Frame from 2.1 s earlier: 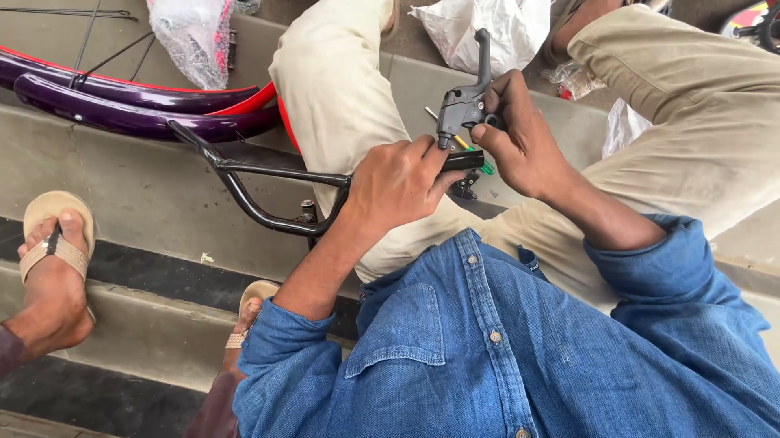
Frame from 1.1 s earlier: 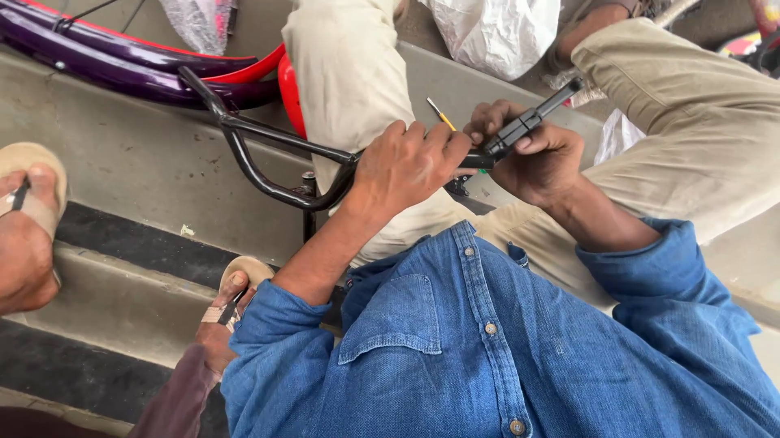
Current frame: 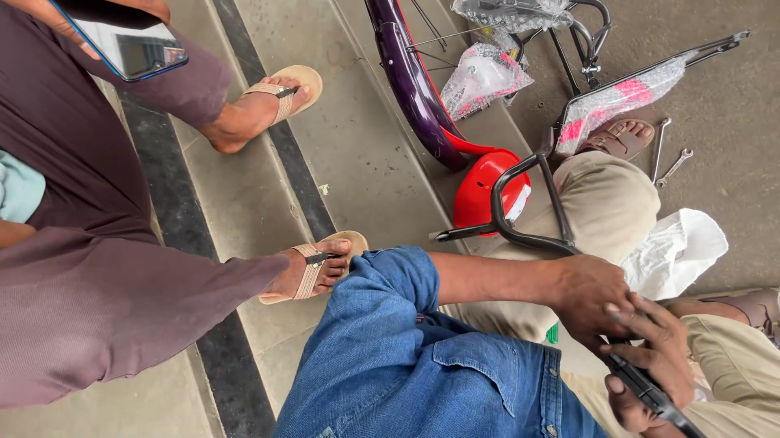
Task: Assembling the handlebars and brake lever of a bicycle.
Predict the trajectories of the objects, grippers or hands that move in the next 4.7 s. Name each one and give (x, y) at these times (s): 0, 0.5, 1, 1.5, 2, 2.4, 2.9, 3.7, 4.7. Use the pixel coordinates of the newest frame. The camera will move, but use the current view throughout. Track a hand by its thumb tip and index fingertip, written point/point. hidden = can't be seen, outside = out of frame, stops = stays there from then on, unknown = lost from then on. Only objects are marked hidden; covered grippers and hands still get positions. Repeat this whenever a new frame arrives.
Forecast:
black brake lever: (643, 389) (625, 389) (602, 395) (613, 401) (631, 397) (616, 408) (723, 366) (724, 331) (684, 308)
left hand: (610, 355)/(616, 331) (624, 357)/(611, 344) (628, 365)/(628, 357) (630, 369)/(621, 353) (627, 362)/(608, 354) (624, 357)/(605, 346) (631, 325)/(630, 313) (637, 321)/(629, 306) (642, 313)/(617, 310)
right hand: (606, 369)/(608, 341) (603, 374)/(635, 353) (589, 386)/(594, 367) (586, 398)/(598, 364) (608, 384)/(616, 353) (577, 377)/(602, 354) (718, 355)/(687, 294) (751, 340)/(682, 311) (730, 316)/(668, 295)

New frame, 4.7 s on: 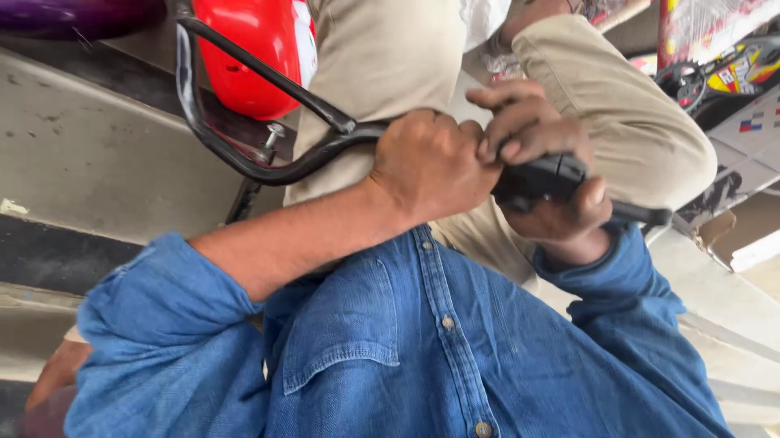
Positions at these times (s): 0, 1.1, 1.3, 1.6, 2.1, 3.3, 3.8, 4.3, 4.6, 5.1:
black bicycle handlebar: (274, 176) (311, 150) (295, 136) (307, 143) (301, 138) (306, 147) (334, 194) (303, 204) (307, 162) (336, 99)
black brake lever: (545, 178) (583, 164) (588, 164) (558, 131) (568, 96) (500, 147) (508, 147) (451, 108) (427, 86) (435, 89)
left hand: (484, 147)/(457, 158) (456, 101)/(440, 104) (438, 110)/(438, 103) (432, 107)/(429, 106) (450, 93)/(439, 100) (449, 103)/(453, 99) (475, 147)/(500, 86) (421, 103)/(434, 55) (409, 97)/(404, 38) (415, 116)/(406, 69)
right hand: (610, 178)/(514, 150) (541, 188)/(571, 144) (543, 188)/(574, 146) (519, 174)/(532, 126) (567, 161)/(639, 154) (513, 142)/(525, 133) (518, 147)/(522, 145) (471, 113)/(483, 88) (409, 132)/(400, 123) (375, 116)/(373, 110)

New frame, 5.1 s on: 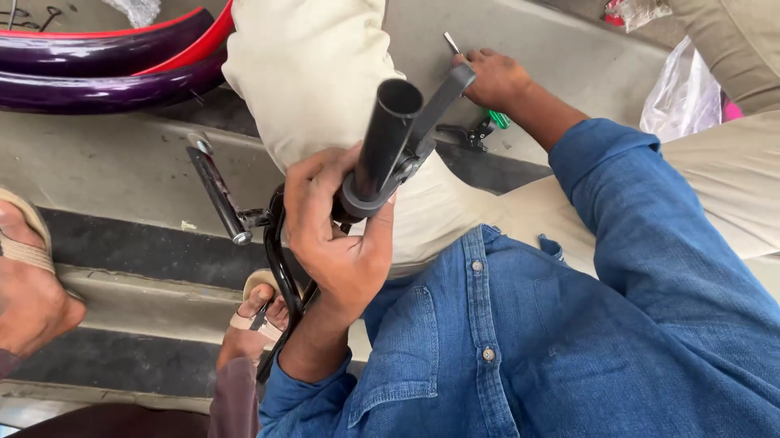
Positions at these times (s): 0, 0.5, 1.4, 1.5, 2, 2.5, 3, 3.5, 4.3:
black bicycle handlebar: (275, 225) (301, 240) (274, 265) (259, 270) (275, 272) (306, 267) (357, 236) (278, 270) (221, 231)
black brake lever: (412, 152) (383, 142) (419, 164) (408, 190) (447, 172) (446, 176) (440, 168) (443, 197) (392, 221)
small silver bolt: hidden hidden hidden hidden (346, 306) (516, 303) (476, 265) (425, 262) hidden
small silver nut: hidden hidden hidden hidden hidden (352, 96) (370, 97) (388, 97) (511, 182)
left hand: (394, 188)/(358, 153) (372, 186)/(321, 158) (335, 217)/(314, 176) (354, 223)/(326, 188) (365, 223)/(360, 195) (369, 195)/(362, 184) (368, 183)/(365, 173) (372, 205)/(370, 192) (361, 235)/(346, 241)
right hand: (465, 80)/(464, 72) (471, 88)/(463, 87) (561, 41)/(598, 24) (461, 239)/(428, 252) (381, 280)/(347, 262) (510, 281)/(494, 268) (459, 264)/(447, 235) (431, 255)/(447, 242) (411, 246)/(401, 207)

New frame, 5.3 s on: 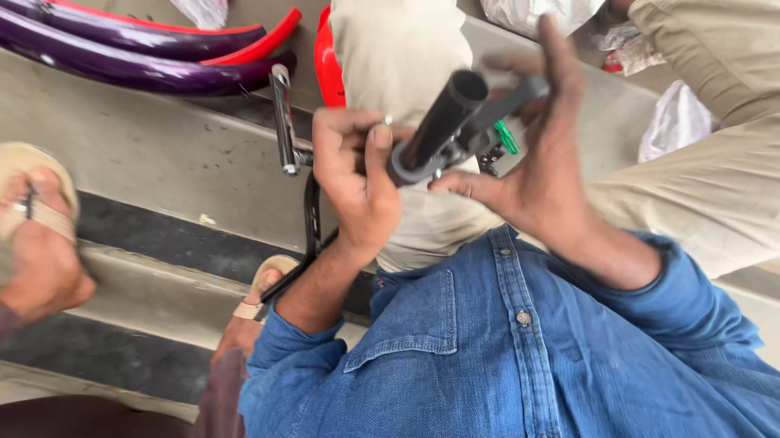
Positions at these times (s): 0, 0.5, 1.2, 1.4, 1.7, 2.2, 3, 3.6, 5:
black bicycle handlebar: (313, 183) (380, 160) (365, 167) (364, 167) (364, 171) (394, 177) (358, 174) (373, 179) (405, 162)
black brake lever: (475, 134) (504, 195) (516, 208) (518, 208) (519, 205) (520, 207) (523, 200) (534, 194) (528, 184)
small silver bolt: (436, 175) (467, 221) (462, 241) (460, 240) (462, 241) (461, 241) (465, 236) (476, 232) (488, 215)
small silver nut: (388, 120) (416, 161) (398, 183) (397, 182) (396, 187) hidden hidden hidden hidden
left hand: (383, 127)/(374, 117) (414, 170)/(401, 157) (395, 191)/(384, 178) (394, 190)/(382, 177) (393, 192)/(382, 180) (340, 185)/(339, 170) (469, 242)/(444, 186) (486, 238)/(439, 194) (544, 250)/(453, 206)
right hand: (424, 202)/(539, 36) (473, 239)/(472, 180) (472, 255)/(458, 189) (475, 262)/(456, 190) (469, 256)/(456, 193) (478, 246)/(457, 190) (484, 238)/(484, 203) (499, 236)/(481, 177) (492, 230)/(476, 188)

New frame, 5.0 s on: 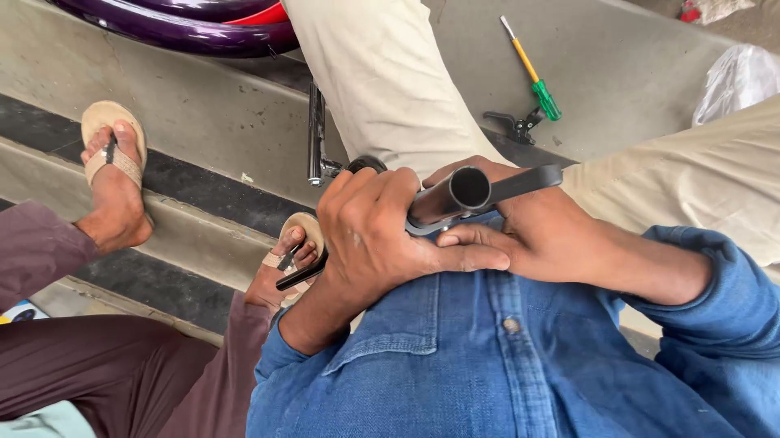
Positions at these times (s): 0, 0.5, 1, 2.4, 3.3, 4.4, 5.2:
black bicycle handlebar: (353, 168) (354, 163) (315, 207) (298, 226) (293, 227) (295, 221) (296, 220)
black brake lever: (494, 195) (482, 205) (468, 163) (439, 134) (441, 136) (446, 134) (449, 132)
left hand: (505, 271)/(407, 216) (484, 266)/(407, 219) (502, 217)/(427, 198) (393, 164)/(386, 153) (393, 179)/(381, 160) (400, 178)/(396, 152) (410, 200)/(382, 150)
right hand: (449, 245)/(435, 196) (451, 242)/(440, 195) (498, 194)/(491, 137) (427, 192)/(457, 134) (429, 192)/(457, 136) (429, 195)/(458, 129) (429, 196)/(464, 128)

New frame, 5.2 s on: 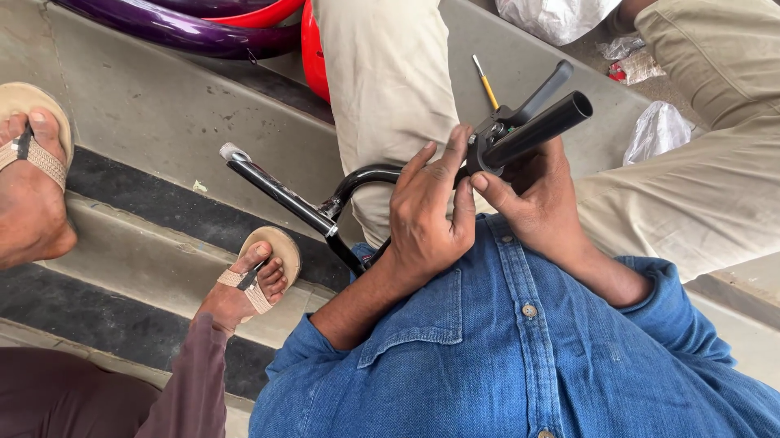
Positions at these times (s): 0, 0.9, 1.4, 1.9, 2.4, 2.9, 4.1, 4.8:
black bicycle handlebar: (340, 197) (340, 201) (339, 201) (339, 201) (348, 194) (358, 139) (295, 159) (298, 160)
black brake lever: (497, 125) (494, 129) (496, 131) (494, 133) (495, 134) (435, 87) (464, 72) (459, 74)
yellow and green screwdriver: (492, 97) (492, 97) (492, 97) (492, 97) (492, 97) (505, 116) (525, 166) (521, 174)
small silver bolt: hidden hidden hidden hidden hidden (395, 104) (445, 105) (436, 114)
left hand: (464, 179)/(453, 127) (462, 173)/(467, 136) (465, 171)/(470, 135) (458, 160)/(470, 137) (478, 187)/(461, 145) (402, 119)/(387, 81) (467, 96)/(408, 84) (464, 99)/(405, 90)
right hand: (476, 180)/(506, 125) (476, 181)/(504, 126) (475, 182)/(503, 128) (474, 182)/(502, 130) (522, 169)/(512, 136) (504, 126)/(523, 114) (544, 207)/(547, 170) (542, 208)/(545, 178)

